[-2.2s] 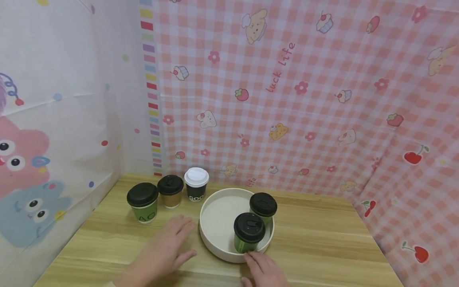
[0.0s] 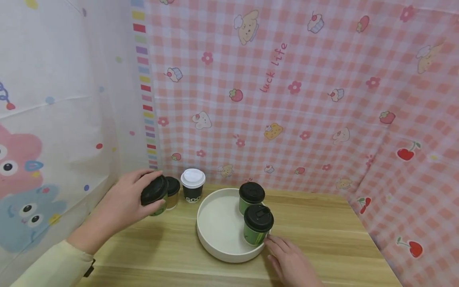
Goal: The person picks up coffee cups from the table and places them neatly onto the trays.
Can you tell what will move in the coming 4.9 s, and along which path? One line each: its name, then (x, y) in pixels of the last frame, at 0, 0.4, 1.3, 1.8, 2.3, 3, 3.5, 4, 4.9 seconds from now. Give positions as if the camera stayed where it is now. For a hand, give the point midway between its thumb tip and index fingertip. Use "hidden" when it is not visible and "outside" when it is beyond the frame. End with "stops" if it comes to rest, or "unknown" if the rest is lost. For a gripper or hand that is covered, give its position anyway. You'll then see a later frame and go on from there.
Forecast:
green cup with black lid: (154, 195) (176, 193) (216, 205) (227, 216) (232, 224) (234, 229) stops
left hand: (164, 186) (185, 185) (223, 196) (233, 207) (239, 215) (241, 222) (241, 223) (241, 222) (234, 223)

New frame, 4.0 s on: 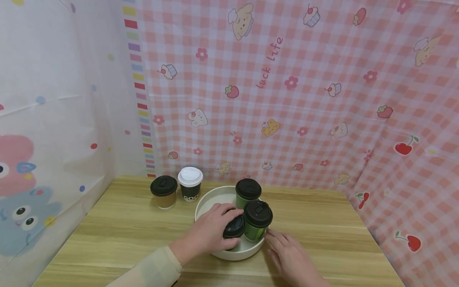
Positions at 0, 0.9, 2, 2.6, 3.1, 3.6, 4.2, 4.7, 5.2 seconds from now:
green cup with black lid: (247, 194) (247, 194) (246, 193) (244, 192) (237, 192) (231, 191) (224, 192) stops
green cup with black lid: (257, 220) (257, 220) (259, 218) (260, 215) (259, 207) (257, 201) (253, 194) stops
green cup with black lid: (233, 229) (231, 228) (232, 229) (235, 229) (242, 229) (247, 227) (253, 221) stops
left hand: (239, 220) (231, 221) (190, 206) (176, 195) (170, 186) (174, 182) (175, 182) (174, 181) (171, 183)
right hand: (264, 238) (264, 237) (249, 252) (254, 249) (261, 241) (265, 232) (268, 223) (268, 223) (266, 230)

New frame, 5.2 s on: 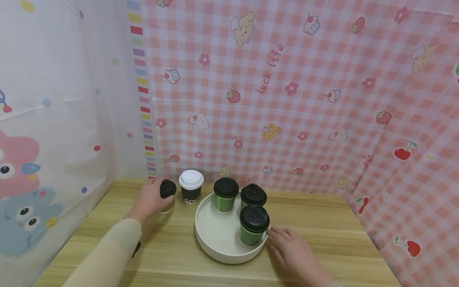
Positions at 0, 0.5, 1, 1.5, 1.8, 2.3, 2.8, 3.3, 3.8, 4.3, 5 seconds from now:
brown cup with black lid: (167, 195) (159, 199) (151, 199) (166, 197) (174, 196) (187, 196) (206, 202) (216, 208) (220, 213) (225, 220) (226, 225)
left hand: (172, 186) (164, 189) (158, 191) (174, 190) (182, 190) (194, 191) (211, 197) (221, 202) (226, 207) (229, 213) (231, 219)

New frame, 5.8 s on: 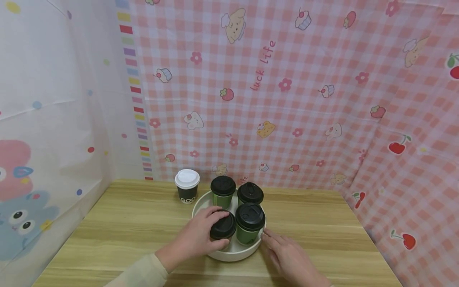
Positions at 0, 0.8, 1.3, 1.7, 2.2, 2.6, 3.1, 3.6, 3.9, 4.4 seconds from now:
left hand: (228, 223) (229, 227) (229, 227) (230, 227) (229, 227) (229, 228) (219, 227) (189, 226) (172, 217) (160, 208)
right hand: (263, 238) (263, 238) (262, 238) (262, 238) (252, 248) (243, 256) stops

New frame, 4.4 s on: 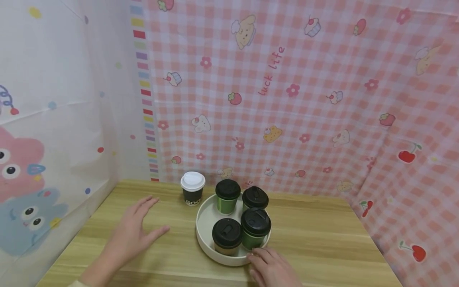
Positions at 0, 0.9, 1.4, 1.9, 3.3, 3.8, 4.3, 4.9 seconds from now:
green cup with black lid: (255, 228) (255, 228) (255, 228) (255, 228) (255, 228) (258, 225) (259, 224) (260, 220)
brown cup with black lid: (227, 237) (227, 237) (227, 237) (227, 237) (227, 237) (232, 238) (234, 238) (238, 238)
black cup with white lid: (193, 188) (193, 188) (193, 188) (193, 188) (192, 191) (173, 192) (159, 200) (167, 204)
left hand: (166, 209) (163, 191) (183, 180) (196, 179) (199, 179) (182, 182) (167, 189) (176, 194)
right hand: (247, 258) (247, 258) (247, 258) (247, 258) (248, 258) (252, 255) (254, 253) (258, 249)

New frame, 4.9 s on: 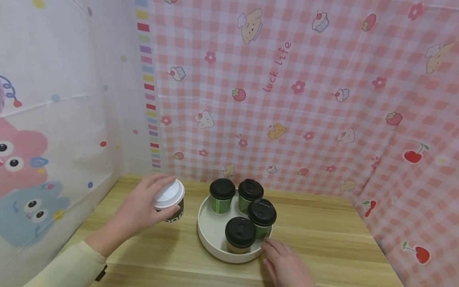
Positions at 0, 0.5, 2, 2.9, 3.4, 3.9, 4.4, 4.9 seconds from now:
black cup with white lid: (170, 200) (182, 204) (217, 210) (218, 216) (218, 219) (217, 222) stops
left hand: (179, 190) (190, 194) (223, 202) (224, 208) (224, 211) (224, 214) stops

